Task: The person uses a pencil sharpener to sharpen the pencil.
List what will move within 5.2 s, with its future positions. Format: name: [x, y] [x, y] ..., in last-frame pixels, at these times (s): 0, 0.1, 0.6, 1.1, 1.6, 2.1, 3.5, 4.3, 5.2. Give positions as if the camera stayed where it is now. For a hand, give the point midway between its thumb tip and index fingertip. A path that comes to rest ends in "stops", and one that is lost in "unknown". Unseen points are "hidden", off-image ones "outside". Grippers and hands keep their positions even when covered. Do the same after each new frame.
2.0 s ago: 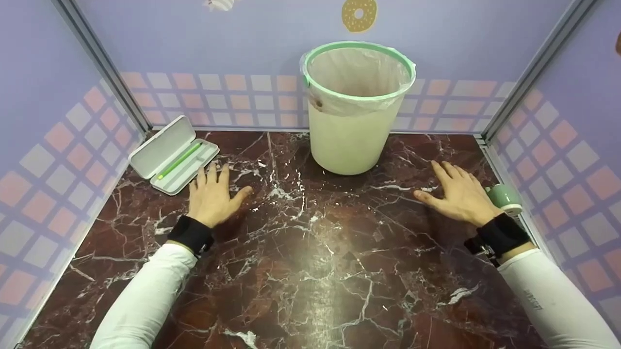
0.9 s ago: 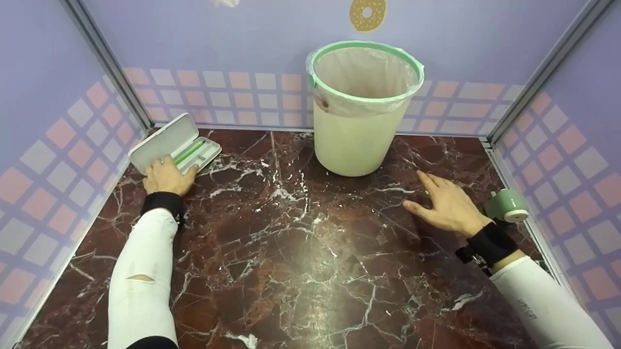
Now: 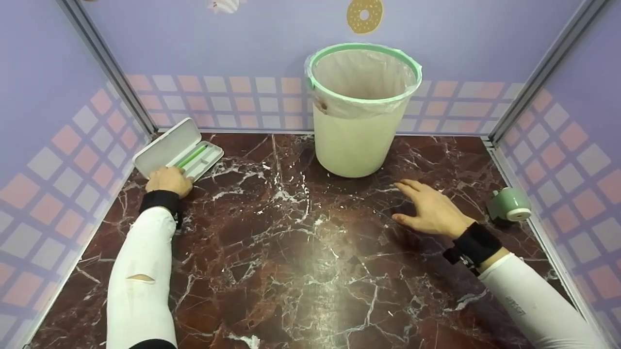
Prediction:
white hinged pencil case: [179, 157] [179, 157] [183, 158] [197, 163] [210, 170] [227, 180] [288, 198] [308, 207] [314, 211]
green pencil: [186, 160] [187, 160] [192, 162] [204, 166] [217, 173] [234, 183] [293, 200] [311, 208] [314, 212]
left hand: [185, 171] [186, 173] [184, 181] [199, 187] [210, 195] [224, 205] [272, 222] [288, 228] [291, 233]
right hand: [391, 195] [390, 196] [391, 200] [389, 205] [388, 207] [384, 208] [335, 201] [336, 208] [336, 211]

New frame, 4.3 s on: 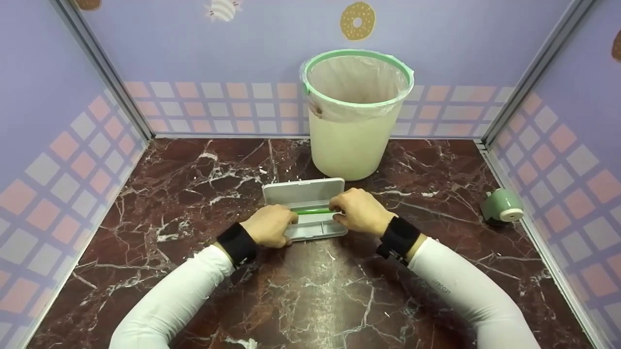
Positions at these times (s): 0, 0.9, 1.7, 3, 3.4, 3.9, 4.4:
white hinged pencil case: [305, 210] [310, 214] [312, 216] stops
left hand: [284, 232] [288, 236] [289, 237] [304, 218] [303, 209] [313, 214] [307, 216]
right hand: [332, 211] [332, 214] [333, 217] [337, 223] [338, 217] [336, 214] [343, 210]

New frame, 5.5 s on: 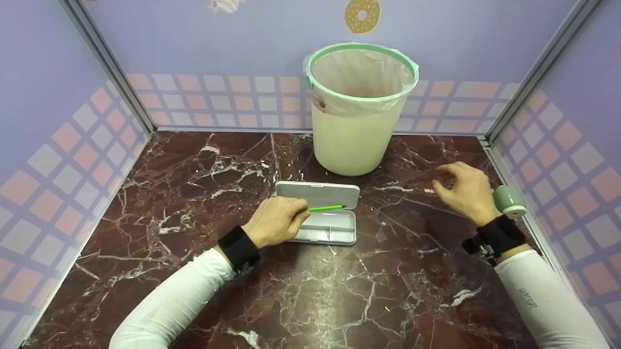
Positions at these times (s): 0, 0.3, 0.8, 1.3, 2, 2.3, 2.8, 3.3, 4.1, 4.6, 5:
green hand-crank pencil sharpener: [507, 203] [506, 203] [503, 203] [502, 203] [501, 201] [496, 198] [472, 193] [443, 196] [417, 205] [399, 212] [390, 213]
right hand: [432, 172] [462, 170] [490, 182] [493, 190] [492, 189] [486, 186] [458, 182] [429, 186] [403, 195] [387, 203] [378, 202]

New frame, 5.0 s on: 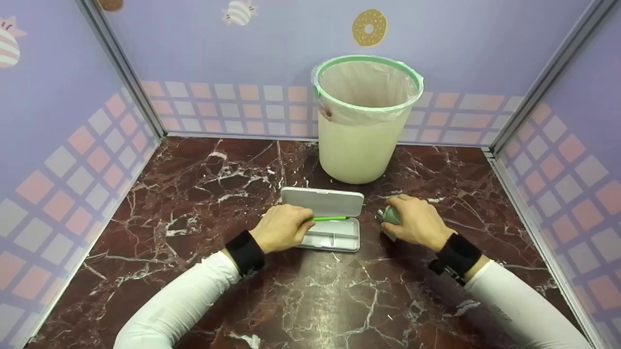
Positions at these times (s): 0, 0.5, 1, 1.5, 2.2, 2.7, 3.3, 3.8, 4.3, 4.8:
green pencil: [317, 219] [318, 220] [316, 220] [316, 222] [315, 222] [321, 223] [327, 223] [334, 222] [340, 222] [346, 222]
left hand: [306, 221] [307, 222] [307, 222] [306, 224] [305, 224] [311, 224] [319, 225] [326, 223] [332, 223] [336, 224]
right hand: [382, 210] [382, 212] [381, 225] [389, 226] [388, 224] [395, 227] [388, 227] [386, 229] [381, 229] [380, 229]

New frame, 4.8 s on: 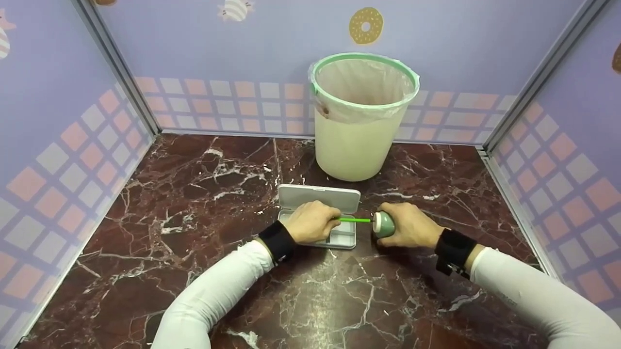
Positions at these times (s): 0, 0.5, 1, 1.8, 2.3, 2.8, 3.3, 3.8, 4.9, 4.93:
green pencil: [343, 219] [346, 221] [349, 220] [353, 219] [355, 219] [358, 220] [359, 220] [353, 218] [346, 216] [346, 216]
left hand: [333, 221] [334, 222] [342, 221] [345, 218] [348, 219] [350, 220] [353, 221] [377, 215] [388, 229] [388, 229]
right hand: [376, 226] [375, 226] [376, 226] [375, 226] [375, 226] [374, 226] [373, 225] [380, 219] [415, 242] [415, 242]

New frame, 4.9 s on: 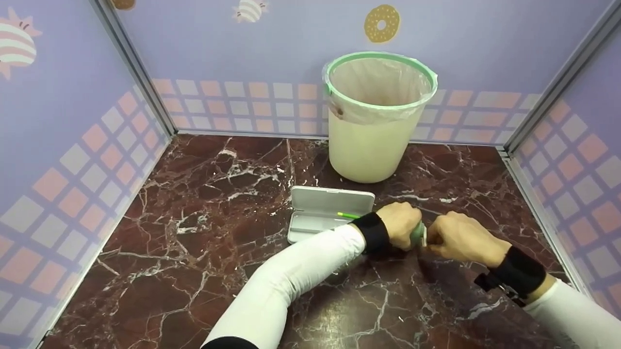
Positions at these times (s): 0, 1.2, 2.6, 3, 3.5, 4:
right hand: [432, 246] [438, 219] [423, 243] [422, 249] [427, 250] [433, 244]

